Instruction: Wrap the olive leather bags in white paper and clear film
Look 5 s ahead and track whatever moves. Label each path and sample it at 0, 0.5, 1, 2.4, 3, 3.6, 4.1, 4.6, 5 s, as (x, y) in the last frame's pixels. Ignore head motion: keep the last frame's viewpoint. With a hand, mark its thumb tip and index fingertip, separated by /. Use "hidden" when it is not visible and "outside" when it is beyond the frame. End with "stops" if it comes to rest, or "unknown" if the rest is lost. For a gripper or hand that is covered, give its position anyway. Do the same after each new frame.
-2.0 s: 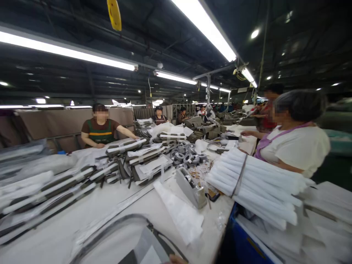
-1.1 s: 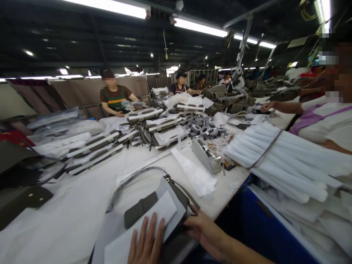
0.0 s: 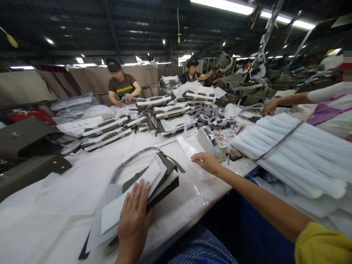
olive leather bag with white paper and foam padding: (135, 191) (134, 191) (138, 191) (150, 193) (150, 189) (146, 185) (145, 186) (149, 185) (148, 184)
translucent film strip: (190, 150) (194, 211) hidden (182, 196) (179, 198) (167, 169) (167, 172) (169, 168) (170, 174)
left hand: (146, 203)/(147, 184) (148, 203)/(148, 185) (150, 202)/(155, 184) (170, 207)/(172, 192) (161, 201)/(169, 187) (158, 198)/(166, 181) (168, 198)/(174, 184) stops
right hand: (192, 161)/(190, 161) (178, 197)/(177, 180) unknown

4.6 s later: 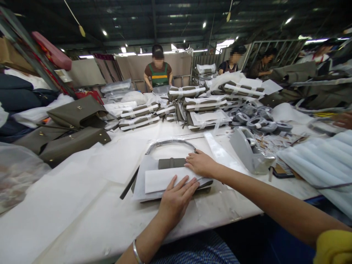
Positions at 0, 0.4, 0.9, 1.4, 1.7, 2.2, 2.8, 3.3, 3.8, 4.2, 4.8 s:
translucent film strip: (194, 165) (196, 172) (196, 174) (197, 175) (199, 179) (197, 180) (194, 173) (195, 176) (195, 175) stops
right hand: (185, 165)/(186, 163) (212, 198)/(206, 188) (207, 204)/(201, 202) (204, 199)/(197, 198) (209, 213)/(201, 213) (208, 194)/(198, 194) (197, 179)/(196, 180) (197, 179)/(196, 174) (204, 172)/(202, 170) (263, 146)/(261, 149) (272, 140)/(269, 145)

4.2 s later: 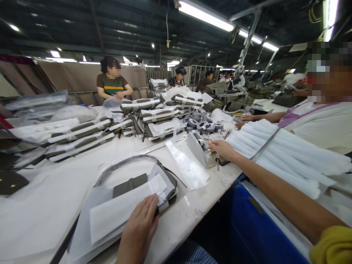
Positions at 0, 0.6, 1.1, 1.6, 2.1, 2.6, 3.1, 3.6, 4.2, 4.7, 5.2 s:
translucent film strip: (159, 188) (160, 187) (160, 187) (159, 187) (155, 190) (152, 189) (153, 189) (158, 194) (158, 187) (160, 188) (157, 191)
piece of clear tape: hidden (211, 142) (216, 167) (198, 195) (159, 202) (157, 202) (159, 201) (161, 202) hidden hidden hidden
left hand: (153, 214)/(158, 197) (154, 213)/(159, 197) (154, 214)/(158, 197) (149, 217)/(159, 199) (150, 217)/(158, 198) (161, 209)/(157, 200) stops
right hand: (207, 144)/(207, 146) (211, 138)/(210, 143) (215, 161)/(216, 165) (203, 199)/(199, 199) (166, 208)/(165, 202) (163, 204)/(162, 199) (162, 197)/(162, 197) (160, 198)/(159, 191) (153, 178)/(153, 172) (155, 188)/(146, 173) (156, 199)/(150, 176)

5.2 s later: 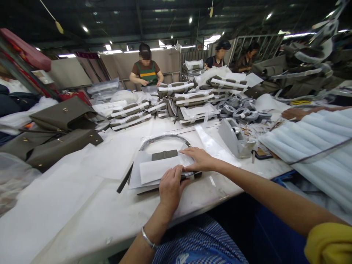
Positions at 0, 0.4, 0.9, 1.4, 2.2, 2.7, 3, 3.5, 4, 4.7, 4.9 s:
olive leather bag with white paper and foam padding: (164, 168) (164, 167) (165, 168) (164, 162) (159, 156) (157, 155) (156, 153) (155, 148) (165, 167) (164, 172) (164, 172)
translucent film strip: (186, 164) (186, 164) (186, 165) (185, 156) (179, 146) (175, 142) (175, 143) (171, 131) (174, 140) (179, 154) (181, 158)
translucent film strip: hidden hidden hidden hidden hidden (209, 143) (205, 196) (167, 186) (159, 155) (149, 152) (148, 155)
left hand: (187, 179)/(183, 170) (187, 179)/(182, 166) (186, 181)/(185, 163) (153, 181)/(159, 169) (150, 177)/(149, 164) (149, 176)/(147, 163) (149, 176)/(145, 163) (146, 168)/(140, 156) (163, 187)/(168, 177) (164, 194)/(171, 184) (166, 194)/(171, 184)
right hand: (184, 171)/(180, 152) (185, 163)/(181, 153) (189, 179)/(181, 166) (198, 163)/(188, 157) (199, 159)/(196, 151) (209, 154)/(205, 154) (199, 182)/(196, 174) (154, 175)/(152, 163) (163, 154)/(159, 152) (145, 149)/(147, 151) (142, 147)/(143, 148)

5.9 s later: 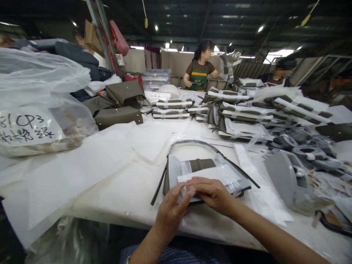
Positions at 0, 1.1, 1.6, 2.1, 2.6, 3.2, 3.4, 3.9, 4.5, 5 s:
right hand: (195, 193)/(186, 192) (207, 224)/(199, 212) (195, 215)/(192, 214) (200, 214)/(191, 212) (202, 222)/(192, 218) (201, 192)/(192, 191) (193, 185)/(191, 187) (189, 182)/(189, 177) (262, 171)/(261, 169) (303, 174)/(306, 180)

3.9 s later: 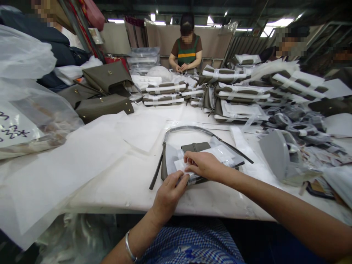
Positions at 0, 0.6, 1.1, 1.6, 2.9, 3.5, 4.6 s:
olive leather bag with white paper and foam padding: (198, 160) (200, 162) (200, 163) (199, 162) (196, 161) (190, 162) (192, 161)
piece of clear tape: hidden hidden (296, 159) hidden (206, 196) (185, 175) (183, 174)
left hand: (184, 184)/(189, 175) (187, 185)/(192, 174) (188, 186)/(193, 175) (187, 185)/(193, 173) (184, 184)/(189, 174) (184, 191)/(184, 165) (188, 183)/(179, 167)
right hand: (187, 169)/(186, 164) (260, 152)/(258, 149) (297, 150)/(299, 156) unknown

